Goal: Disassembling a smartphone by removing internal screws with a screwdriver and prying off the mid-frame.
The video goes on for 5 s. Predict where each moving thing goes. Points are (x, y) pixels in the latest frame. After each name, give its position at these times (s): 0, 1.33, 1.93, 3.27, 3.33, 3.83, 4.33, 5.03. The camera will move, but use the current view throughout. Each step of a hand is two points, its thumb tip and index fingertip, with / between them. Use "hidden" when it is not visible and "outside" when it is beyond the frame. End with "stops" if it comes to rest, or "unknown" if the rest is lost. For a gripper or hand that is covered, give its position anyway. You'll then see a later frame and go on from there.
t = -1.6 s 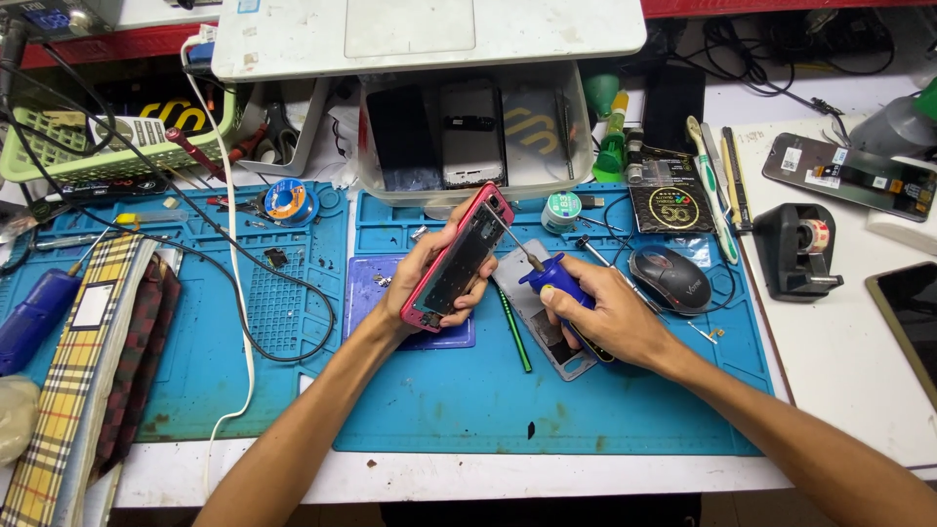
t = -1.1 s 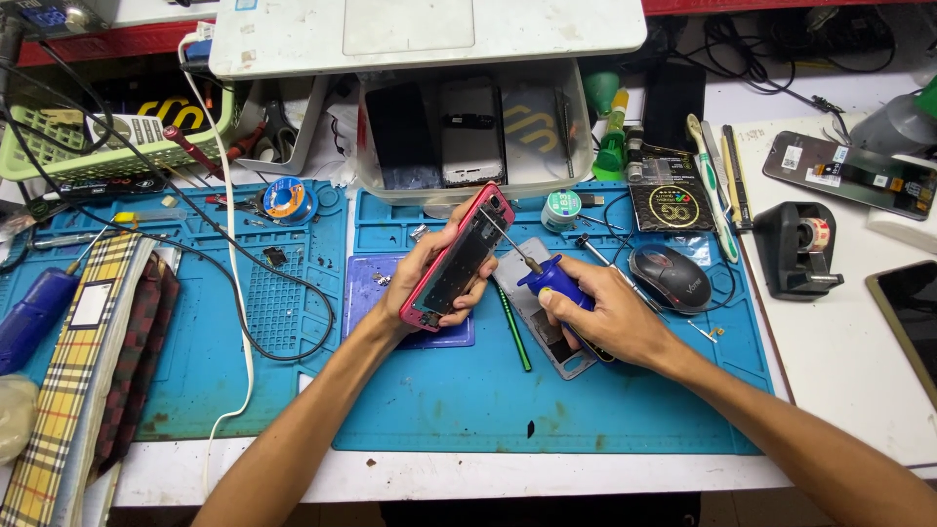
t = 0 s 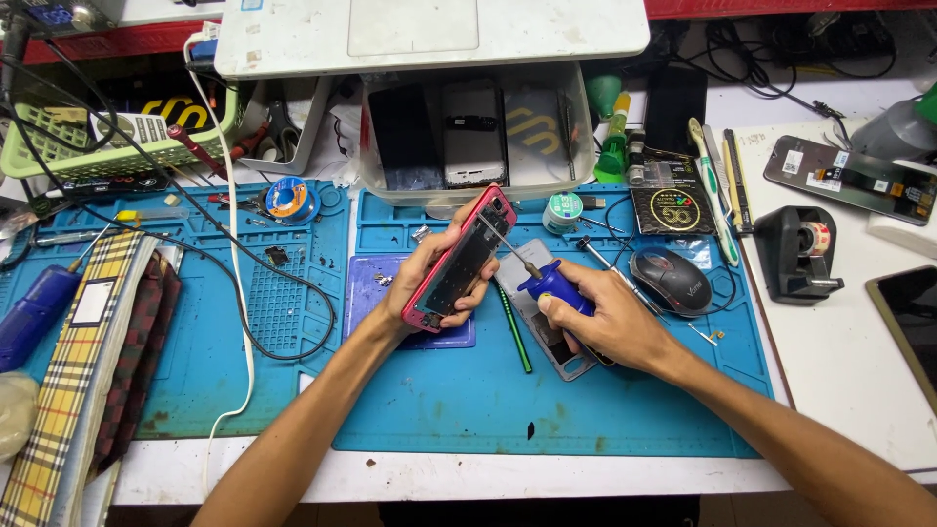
blue electric rotary tool: (568, 300) (558, 306) (558, 307) (558, 308) (557, 308) (555, 316) (557, 310) (553, 317)
left hand: (454, 224)/(497, 207) (448, 217)/(504, 220) (450, 218)/(501, 213) (455, 215)/(505, 279) stops
right hand: (542, 305)/(536, 298) (535, 316)/(533, 308) (533, 318)/(533, 312) (535, 319)/(537, 307) (535, 320)/(537, 307) (533, 329)/(533, 316) stops

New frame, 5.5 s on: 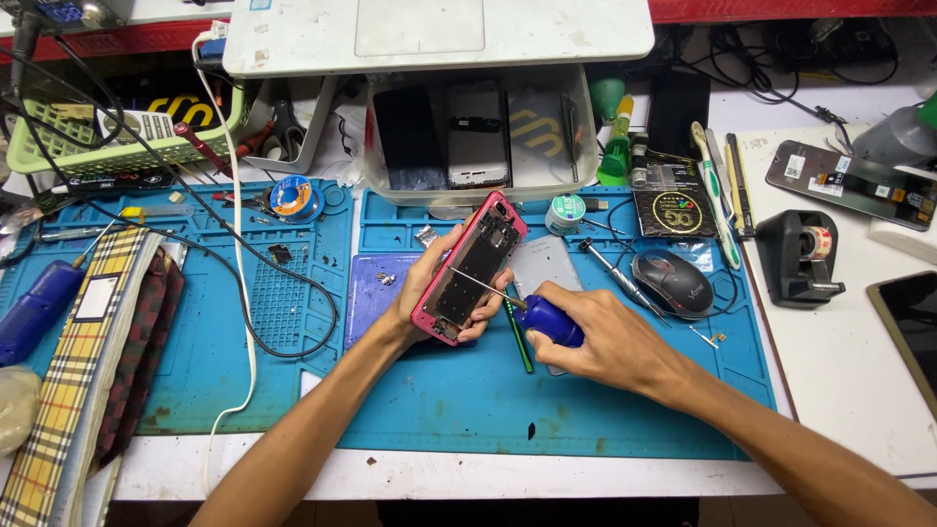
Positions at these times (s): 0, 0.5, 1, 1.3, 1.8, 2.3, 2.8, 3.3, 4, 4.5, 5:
pink smartphone frame: (470, 269) (469, 269) (471, 268) (472, 268) (470, 271) (473, 271) (472, 271) (470, 267) (514, 315) (523, 361) (523, 361)
blue electric rotary tool: (553, 324) (553, 324) (554, 327) (553, 329) (547, 335) (546, 345) (548, 341) (554, 328) (587, 320) (580, 340) (572, 334)
left hand: (456, 220)/(518, 262) (458, 226)/(518, 256) (459, 230)/(515, 264) (458, 227)/(514, 269) (459, 223)/(514, 270) (462, 225)/(509, 284) (460, 228)/(508, 285) (449, 221)/(514, 263) (517, 271)/(540, 251) (474, 256)/(475, 249) (463, 242)/(459, 248)
right hand: (534, 339)/(531, 320) (533, 341)/(530, 321) (533, 343)/(530, 323) (532, 343)/(529, 323) (530, 352)/(527, 328) (527, 360)/(524, 337) (530, 358)/(525, 333) (535, 349)/(528, 324) (567, 303)/(536, 303) (546, 323)/(526, 333) (538, 317)/(526, 335)

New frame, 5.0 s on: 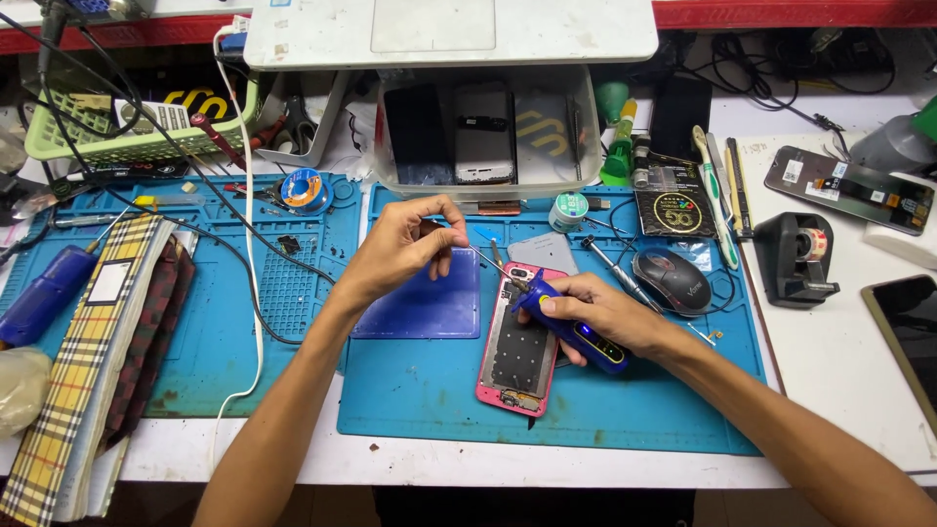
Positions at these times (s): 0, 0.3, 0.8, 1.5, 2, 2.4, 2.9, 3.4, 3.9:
pink smartphone frame: (521, 343) (521, 343) (521, 343) (529, 351) (513, 303) (495, 299) (460, 301) stops
blue electric rotary tool: (572, 325) (581, 331) (574, 335) (576, 331) (595, 297) (594, 292) (575, 291) stops
left hand: (468, 234)/(464, 239) (352, 148)/(355, 162) (415, 226)/(385, 235) (505, 304)/(514, 294) (503, 258)/(502, 249) (495, 247)/(503, 240) (499, 250)/(521, 238) stops
right hand: (539, 308)/(527, 325) (545, 320)/(537, 332) (543, 325)/(530, 339) (565, 355)/(540, 347) (582, 294)/(561, 294) (568, 274)/(556, 281) (550, 305)/(553, 285) (547, 312)/(548, 289) (545, 315)/(547, 292)

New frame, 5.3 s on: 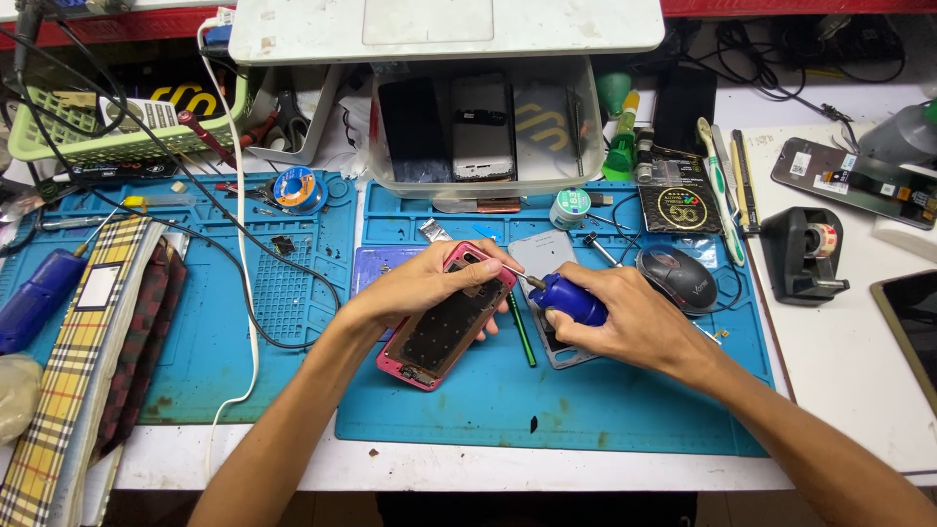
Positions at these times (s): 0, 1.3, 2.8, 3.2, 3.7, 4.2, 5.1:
pink smartphone frame: (447, 318) (447, 311) (444, 276) (443, 273) (444, 274) (454, 288) (467, 307)
blue electric rotary tool: (574, 302) (573, 301) (579, 279) (583, 291) (595, 290) (595, 288) (611, 287)
left hand: (499, 263)/(521, 278) (496, 252)/(517, 260) (446, 243)/(454, 219) (439, 242)/(447, 221) (425, 216)/(432, 221) (449, 226)/(445, 217) (468, 240)/(466, 230)
right hand: (548, 321)/(546, 295) (547, 319)/(546, 292) (558, 299)/(568, 250) (558, 304)/(583, 269) (579, 300)/(606, 263) (568, 290)/(597, 239) (533, 323)/(530, 302)

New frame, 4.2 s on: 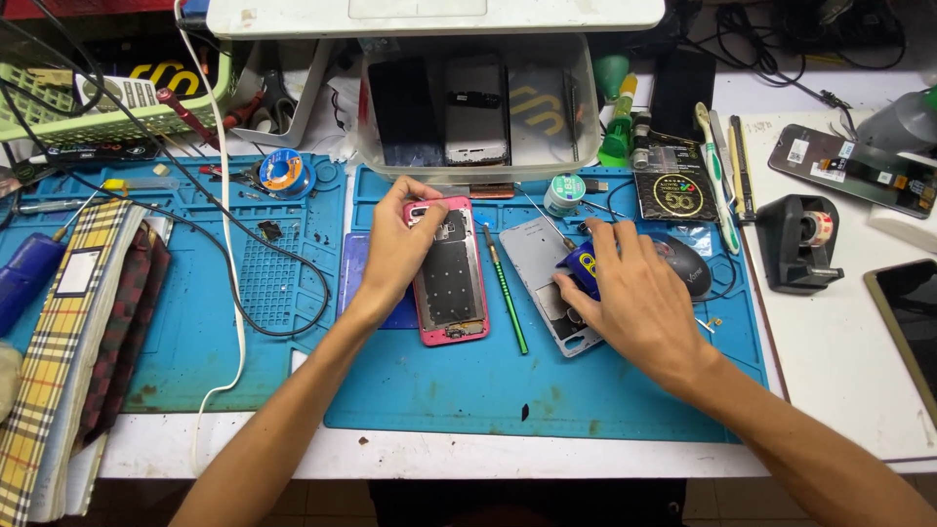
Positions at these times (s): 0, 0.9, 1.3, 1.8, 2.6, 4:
pink smartphone frame: (447, 272) (460, 292) stops
blue electric rotary tool: (590, 274) (606, 272) (621, 296) stops
left hand: (442, 209)/(438, 199) (462, 223)/(459, 214) (450, 215)/(454, 206) (484, 237)/(478, 242) (328, 142)/(362, 213) (495, 269)/(491, 257)
right hand: (563, 276)/(593, 224) (527, 308)/(524, 287) (622, 207)/(603, 191) (665, 172)/(665, 167) (612, 217)/(613, 203) (610, 264)/(607, 226)

